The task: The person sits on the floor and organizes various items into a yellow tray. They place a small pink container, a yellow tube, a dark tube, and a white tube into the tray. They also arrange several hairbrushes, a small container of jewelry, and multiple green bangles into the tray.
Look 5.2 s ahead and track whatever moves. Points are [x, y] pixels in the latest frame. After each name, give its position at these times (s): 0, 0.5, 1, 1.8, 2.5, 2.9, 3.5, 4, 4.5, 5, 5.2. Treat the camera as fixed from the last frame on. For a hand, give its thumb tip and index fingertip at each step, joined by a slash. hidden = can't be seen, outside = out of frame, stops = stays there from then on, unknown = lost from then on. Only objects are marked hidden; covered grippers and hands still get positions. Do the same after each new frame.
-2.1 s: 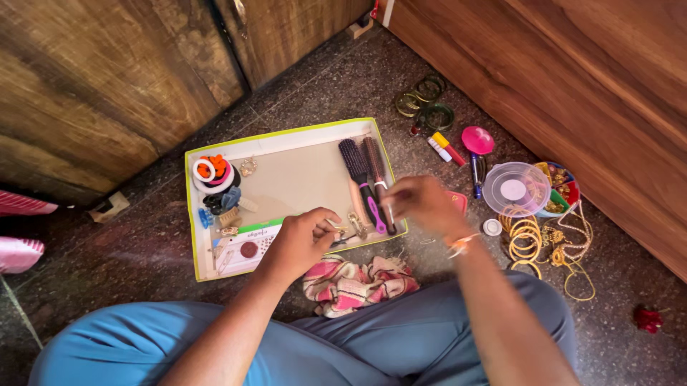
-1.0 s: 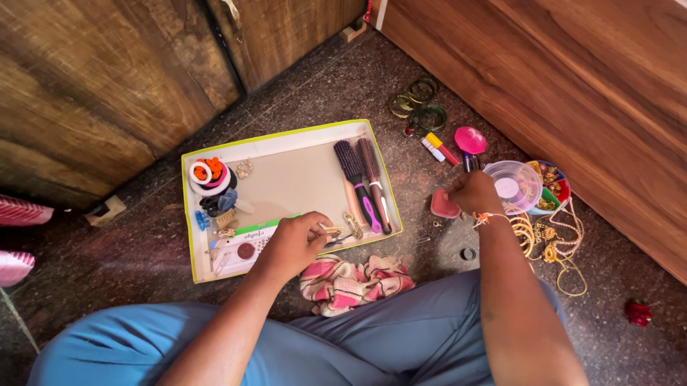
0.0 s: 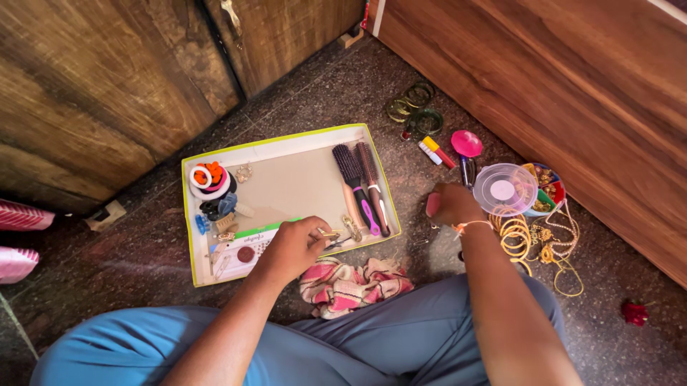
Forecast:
small pink square container: [434, 204] [354, 205] [285, 189] [263, 166] stops
red tube with yellow cap: [439, 152] [439, 152] [439, 152] [439, 152] [439, 152] [439, 152] [434, 140] [438, 167] [427, 164] [354, 190] [328, 204]
small white tube: [430, 153] [430, 153] [430, 153] [430, 153] [430, 153] [430, 153] [430, 153] [430, 168] stops
small metal hair clips: [327, 235] hidden hidden hidden [276, 240] [316, 236] [322, 234] [318, 235] [311, 233] hidden hidden
left hand: [327, 242]/[327, 232] [326, 223]/[324, 212] [283, 197]/[269, 183] [267, 178]/[254, 168] [286, 244]/[286, 227] [317, 242]/[319, 233] [317, 241]/[320, 233] [317, 243]/[319, 234] [315, 240]/[317, 233] [315, 220]/[316, 206] [321, 212]/[319, 193]
right hand: [434, 214]/[438, 201] [358, 228]/[349, 188] [339, 226]/[334, 185] [347, 214]/[342, 185] [370, 207]/[356, 194] [374, 206]/[367, 188] [425, 167]/[430, 138] [429, 182]/[445, 163] [416, 167]/[426, 171] [355, 201]/[343, 184] [339, 218]/[332, 210]

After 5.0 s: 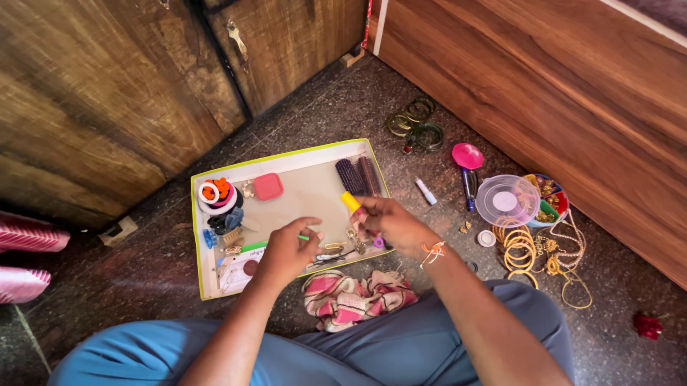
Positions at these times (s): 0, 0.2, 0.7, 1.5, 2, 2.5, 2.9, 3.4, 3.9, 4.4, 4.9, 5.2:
red tube with yellow cap: [356, 209] [331, 223] [327, 226] [319, 215] [299, 216] [312, 219] [319, 236] [322, 230] [318, 227] [316, 226] [316, 224] [310, 229]
dark red nail polish bottle with black cap: [409, 146] [409, 146] [409, 146] [406, 163] [403, 166] [354, 233] [341, 235] [339, 236] [341, 236] [336, 238] [340, 236] [340, 226]
left hand: [320, 238]/[321, 225] [325, 230]/[323, 213] [328, 233]/[321, 227] [318, 219]/[316, 202] [301, 211]/[313, 214] [313, 220]/[320, 226] [316, 220]/[330, 231] [325, 223]/[325, 225] [326, 231]/[323, 226] [326, 231]/[318, 226] [325, 230]/[318, 224] [312, 226]/[307, 215]
right hand: [358, 220]/[347, 203] [343, 236]/[337, 229] [394, 179]/[400, 162] [400, 173]/[404, 163] [394, 172]/[391, 174] [334, 237]/[334, 239] [319, 244]/[319, 243] [321, 243]/[321, 249] [322, 247]/[324, 245] [320, 247]/[324, 249] [320, 244]/[322, 242] [329, 237]/[325, 224]

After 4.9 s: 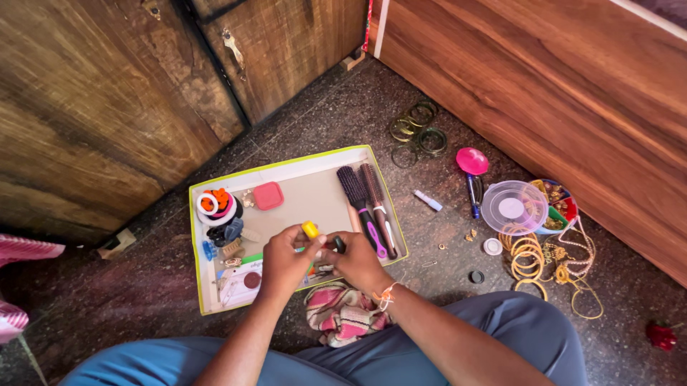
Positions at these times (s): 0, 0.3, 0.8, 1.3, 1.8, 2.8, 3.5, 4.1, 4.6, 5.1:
red tube with yellow cap: [312, 235] [307, 239] [304, 238] [305, 236] [303, 241] [302, 228] [309, 187] [319, 182] stops
dark red nail polish bottle with black cap: [337, 246] [337, 235] [328, 226] [324, 228] [328, 233] [334, 226] [332, 184] hidden hidden [330, 174]
left hand: [323, 239]/[316, 232] [309, 235]/[304, 223] [304, 232]/[303, 221] [310, 238]/[303, 224] [310, 241]/[300, 230] [309, 245]/[302, 240] [313, 202]/[309, 195] [324, 209]/[317, 184] [324, 211]/[319, 186] [315, 236]/[314, 215]
right hand: [317, 253]/[320, 250] [326, 246]/[322, 232] [324, 243]/[320, 229] [322, 246]/[323, 233] [321, 247]/[323, 239] [332, 238]/[336, 232] [334, 191]/[335, 183] [333, 201]/[335, 167] [342, 192]/[338, 161] [369, 191]/[367, 176]

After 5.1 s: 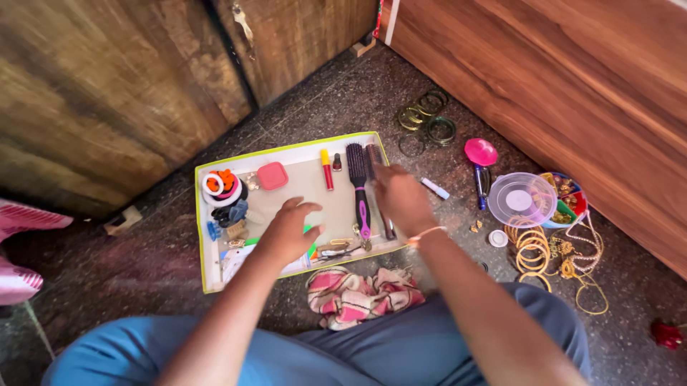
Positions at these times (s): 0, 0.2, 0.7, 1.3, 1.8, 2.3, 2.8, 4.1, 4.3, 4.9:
small white tube: [435, 189] [435, 189] [430, 183] [322, 233] [299, 201] [315, 184] [322, 179] [317, 176] stops
long black hair clip: [486, 181] [486, 181] [486, 181] [486, 181] [486, 181] [486, 181] [486, 181] [486, 181] [488, 179] [417, 202]
clear round plastic lid: [522, 199] [522, 199] [522, 199] [522, 199] [522, 199] [522, 199] [522, 199] [522, 199] [533, 196] [521, 182]
left hand: [320, 229]/[319, 207] [293, 258]/[293, 238] [302, 250]/[305, 239] [321, 247]/[325, 233] [299, 207]/[296, 206] [319, 200]/[312, 189] [326, 203]/[310, 172] [316, 261]/[317, 249] [318, 260]/[319, 250] [311, 263]/[312, 249]
right hand: [377, 184]/[374, 168] [428, 189]/[425, 178] [434, 194]/[439, 187] [326, 233]/[331, 229] [331, 231]/[333, 225] [335, 229]/[335, 223] [337, 229]/[335, 223] [496, 185]/[495, 191] [480, 189]/[483, 183] [497, 188]/[508, 191]

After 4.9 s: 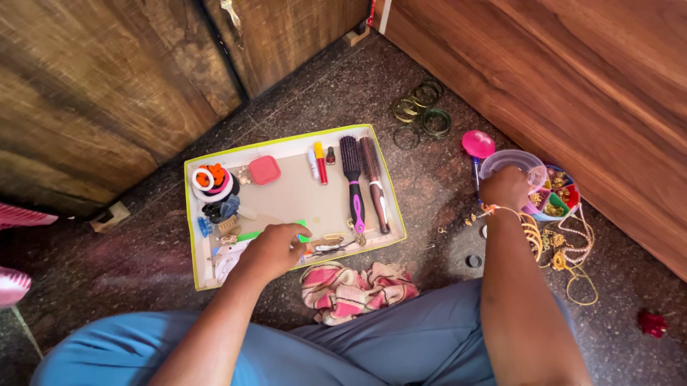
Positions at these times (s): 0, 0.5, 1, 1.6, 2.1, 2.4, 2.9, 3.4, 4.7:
long black hair clip: [410, 189] [347, 209] [321, 253] stops
tiny gold ring: [441, 229] [441, 229] [441, 229] [441, 229] [441, 229] [441, 229] [430, 230] [420, 231] [331, 238]
small metal hair clips: hidden [287, 237] [297, 241] [296, 240] [294, 240] [296, 241] [294, 240] [294, 242] [314, 241]
left hand: [306, 249]/[307, 236] [293, 244]/[288, 234] [304, 251]/[299, 241] [302, 248]/[299, 240] [298, 248]/[298, 238] [300, 249]/[299, 240] [300, 249]/[299, 240] [300, 251]/[299, 241] [312, 245]/[318, 241]
right hand: [490, 176]/[500, 178] [359, 220]/[344, 208] [335, 239]/[321, 229] [487, 210]/[480, 201] [465, 222]/[473, 215] [448, 223]/[455, 216] [439, 226]/[443, 222] [423, 230]/[431, 236] [330, 252]/[332, 243]

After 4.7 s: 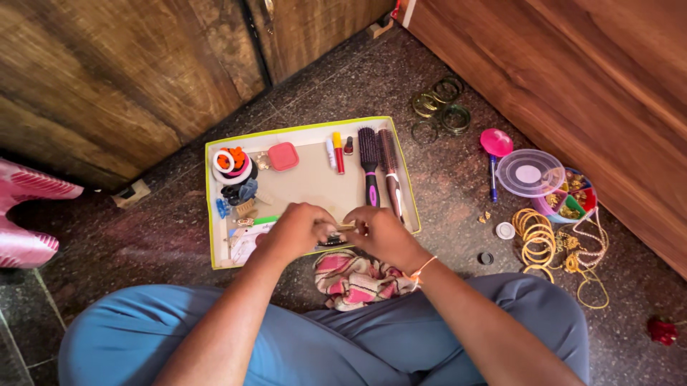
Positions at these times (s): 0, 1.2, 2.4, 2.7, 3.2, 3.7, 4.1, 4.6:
tiny gold ring: [349, 224] hidden [375, 207] [367, 214] [367, 222] [369, 213] hidden hidden
small metal hair clips: [331, 226] [298, 216] [303, 218] [304, 218] [305, 218] [310, 220] hidden hidden
left hand: [329, 230]/[334, 227] [304, 224]/[302, 218] [311, 225]/[310, 217] [312, 226]/[311, 217] [313, 226]/[311, 218] [317, 227]/[303, 226] [307, 294]/[303, 265] [326, 303]/[318, 296]
right hand: [347, 238]/[349, 229] [385, 210]/[376, 203] [379, 208]/[376, 202] [371, 218]/[370, 212] [373, 226]/[365, 222] [375, 218]/[374, 212] [394, 208]/[391, 202] [398, 211]/[392, 205]

